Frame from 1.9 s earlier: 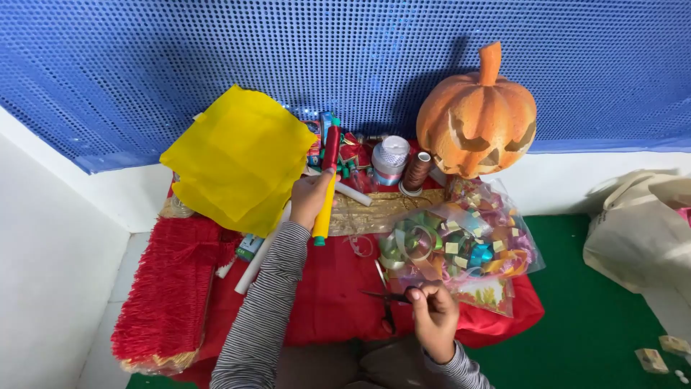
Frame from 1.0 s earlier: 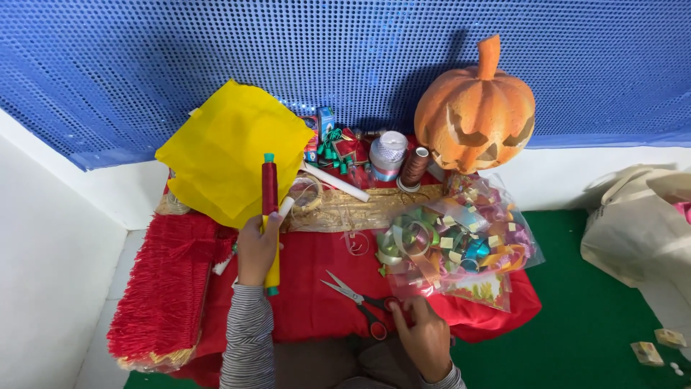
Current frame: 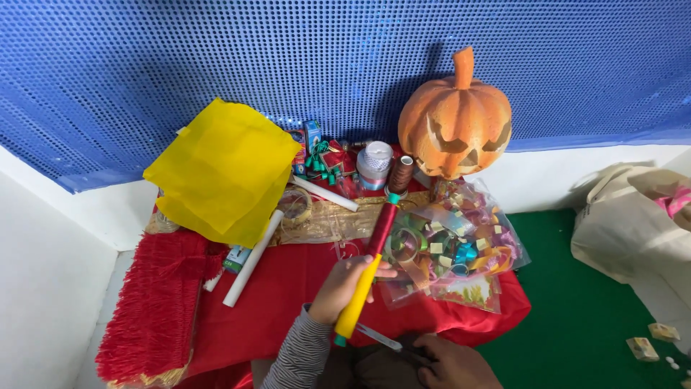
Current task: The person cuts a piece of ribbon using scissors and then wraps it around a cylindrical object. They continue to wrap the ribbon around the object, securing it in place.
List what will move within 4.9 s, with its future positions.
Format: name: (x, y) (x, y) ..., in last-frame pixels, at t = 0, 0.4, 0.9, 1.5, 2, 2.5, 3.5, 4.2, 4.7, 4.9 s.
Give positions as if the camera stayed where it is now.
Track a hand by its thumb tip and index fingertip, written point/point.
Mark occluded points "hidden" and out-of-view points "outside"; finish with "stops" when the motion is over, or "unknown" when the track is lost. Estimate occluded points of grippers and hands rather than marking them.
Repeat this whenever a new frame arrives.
red and yellow thread spool stick: (367, 269) (418, 275) (416, 272) (413, 275) (412, 277) (412, 278) (405, 278) (427, 275) (432, 277) (434, 278)
black-handled scissors: (402, 349) (476, 342) (466, 314) (458, 311) (475, 307) (439, 264) (466, 265) (469, 316) (463, 315) (469, 317)
left hand: (371, 255)/(389, 270) (425, 260)/(437, 267) (423, 258)/(434, 266) (418, 263)/(428, 267) (417, 264)/(426, 270) (414, 264)/(428, 270) (411, 266)/(412, 281) (434, 263)/(433, 279) (441, 265)/(437, 281) (442, 267)/(436, 282)
right hand: (423, 373)/(415, 349) (480, 371)/(472, 349) (489, 334)/(458, 338) (477, 327)/(449, 331) (450, 334)/(454, 324) (443, 282)/(452, 257) (445, 269)/(459, 263) (480, 337)/(453, 345) (477, 330)/(454, 350) (484, 333)/(457, 349)

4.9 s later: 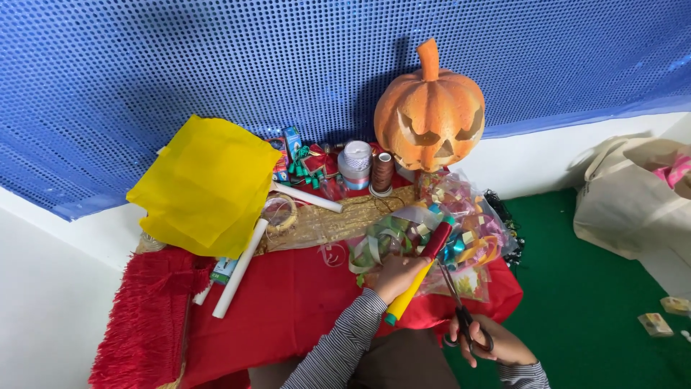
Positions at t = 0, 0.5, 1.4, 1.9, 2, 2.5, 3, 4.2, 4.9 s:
red and yellow thread spool stick: (421, 270) (423, 270) (404, 265) (403, 266) (404, 267) (402, 268) (399, 269) (404, 269) (379, 276)
black-handled scissors: (459, 306) (458, 307) (448, 262) (425, 247) (423, 247) (422, 244) (450, 258) (457, 262) (499, 264)
clear plastic bag of colorful ribbons: (419, 250) (420, 250) (419, 247) (416, 245) (417, 244) (416, 245) (417, 245) (418, 248) (396, 259)
left hand: (428, 258)/(424, 275) (430, 260)/(425, 275) (405, 252)/(421, 256) (408, 254)/(413, 259) (406, 255)/(414, 255) (406, 254)/(413, 261) (404, 257)/(418, 255) (410, 260)/(416, 263) (385, 267)/(392, 262)
right hand: (473, 321)/(451, 339) (467, 324)/(452, 342) (434, 266)/(440, 258) (429, 266)/(434, 260) (429, 266)/(433, 259) (426, 261)/(431, 256) (438, 259)/(437, 258) (444, 256)/(445, 257) (462, 259)/(462, 266)

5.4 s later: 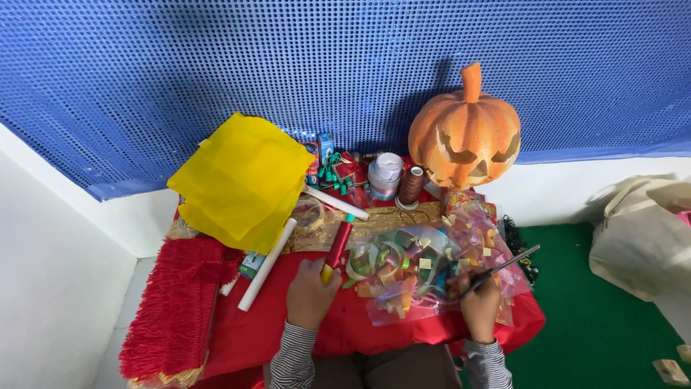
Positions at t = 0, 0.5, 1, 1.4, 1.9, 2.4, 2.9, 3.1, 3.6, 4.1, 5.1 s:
red and yellow thread spool stick: (328, 270) (314, 272) stops
black-handled scissors: (491, 272) (508, 283) (447, 332) (437, 342) (400, 339) (390, 344) (394, 336) (396, 335) (396, 334) (398, 335) (401, 337)
small cream piece of adhesive ribbon: hidden hidden (408, 312) (400, 311) (367, 293) (380, 304) (390, 309) stops
left hand: (338, 271)/(326, 264) (323, 272)/(299, 253) (407, 313)/(402, 313) (397, 310)/(395, 312) (361, 290)/(360, 294) (376, 303)/(368, 306) (386, 309)/(382, 311) (389, 310)/(384, 313) (386, 309)/(381, 312) (390, 313)/(385, 314) (392, 315)/(388, 314)
right hand: (464, 274)/(463, 273) (471, 275)/(468, 279) (413, 317)/(416, 310) (404, 326)/(406, 312) (391, 373)/(387, 362) (387, 366)/(382, 372) (376, 374)/(386, 369) (383, 372)/(387, 369) (380, 367)/(387, 373) (399, 368)/(392, 374) (406, 365)/(394, 375)

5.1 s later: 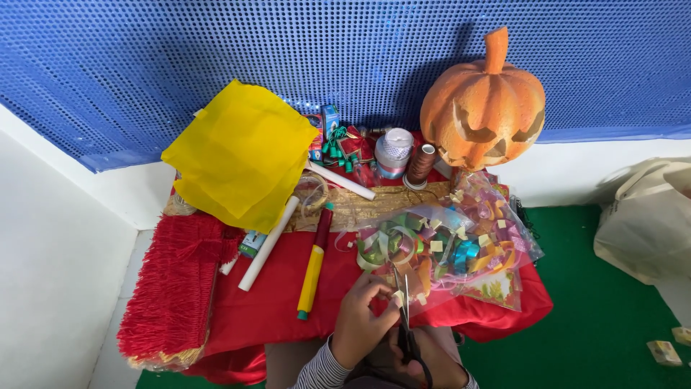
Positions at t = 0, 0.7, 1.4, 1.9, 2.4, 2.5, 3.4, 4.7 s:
black-handled scissors: (406, 324) (407, 322) (408, 320) (405, 320) (444, 301) (446, 300) (461, 302) (443, 303)
small cream piece of adhesive ribbon: (398, 298) (399, 301) (399, 303) (393, 300) (398, 307) (399, 309) (421, 300) hidden
left hand: (396, 301)/(392, 300) (397, 305)/(393, 300) (397, 307)/(392, 302) (389, 299)/(384, 302) (394, 306)/(385, 308) (395, 307)/(389, 310) (361, 275)/(357, 274) (450, 318)/(436, 286)
right hand: (411, 355)/(397, 360) (406, 352)/(399, 358) (396, 347)/(404, 357) (411, 362)/(386, 349) (410, 307)/(406, 306) (408, 307)/(407, 307) (423, 299)/(423, 305) (423, 312)/(432, 300)

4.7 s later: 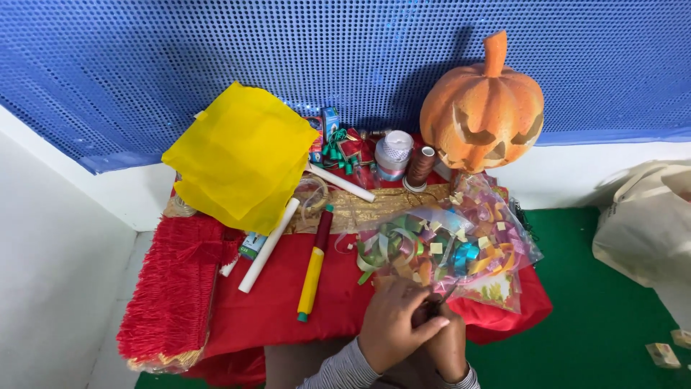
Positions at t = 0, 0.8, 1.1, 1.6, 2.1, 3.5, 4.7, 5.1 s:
red and yellow thread spool stick: (315, 260) (319, 259) (320, 258) (378, 282) (387, 287) (399, 291) (396, 292) (392, 293)
black-handled scissors: (441, 304) (441, 305) (444, 303) (461, 293) (456, 294) stops
small cream piece of adhesive ribbon: hidden hidden hidden (419, 277) (405, 284) hidden hidden hidden
left hand: (447, 318)/(433, 286) (326, 264)/(318, 240) (326, 261)/(321, 242) (384, 293)/(379, 271) (392, 297)/(388, 277) (396, 299)/(404, 288) (397, 303)/(399, 289) (393, 303)/(389, 282)
right hand: (421, 313)/(429, 301) (411, 306)/(415, 305) (412, 304)/(416, 304) (419, 279)/(421, 279) (405, 282)/(421, 281) (411, 288)/(430, 282) (410, 292)/(430, 288) (407, 293)/(427, 290)

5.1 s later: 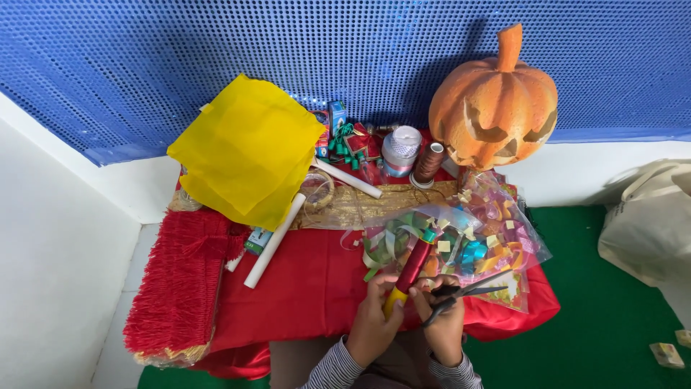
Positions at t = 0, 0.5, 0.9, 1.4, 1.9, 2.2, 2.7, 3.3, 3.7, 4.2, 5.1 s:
red and yellow thread spool stick: (399, 291) (395, 295) (389, 292) (386, 295) (387, 293) (388, 292) (390, 294) (389, 293) (390, 297) (391, 297) (394, 303)
black-handled scissors: (459, 294) (449, 299) (453, 293) (437, 293) (433, 286) (432, 286) (432, 285) (434, 285) (436, 285) (449, 291) (445, 296)
left hand: (399, 301)/(395, 279) (393, 297)/(389, 284) (389, 292)/(377, 276) (388, 291)/(371, 271) (391, 293)/(373, 270) (392, 294)/(373, 270) (389, 292)/(376, 269) (391, 295)/(374, 268) stops
right hand: (413, 290)/(434, 288) (406, 292)/(423, 290) (409, 291)/(423, 279) (404, 293)/(405, 293) (401, 292)/(403, 295) (401, 293)/(404, 292) (399, 293)/(405, 293) (400, 294)/(406, 286) (401, 293)/(410, 287) (411, 297)/(414, 289) (405, 299)/(413, 289)

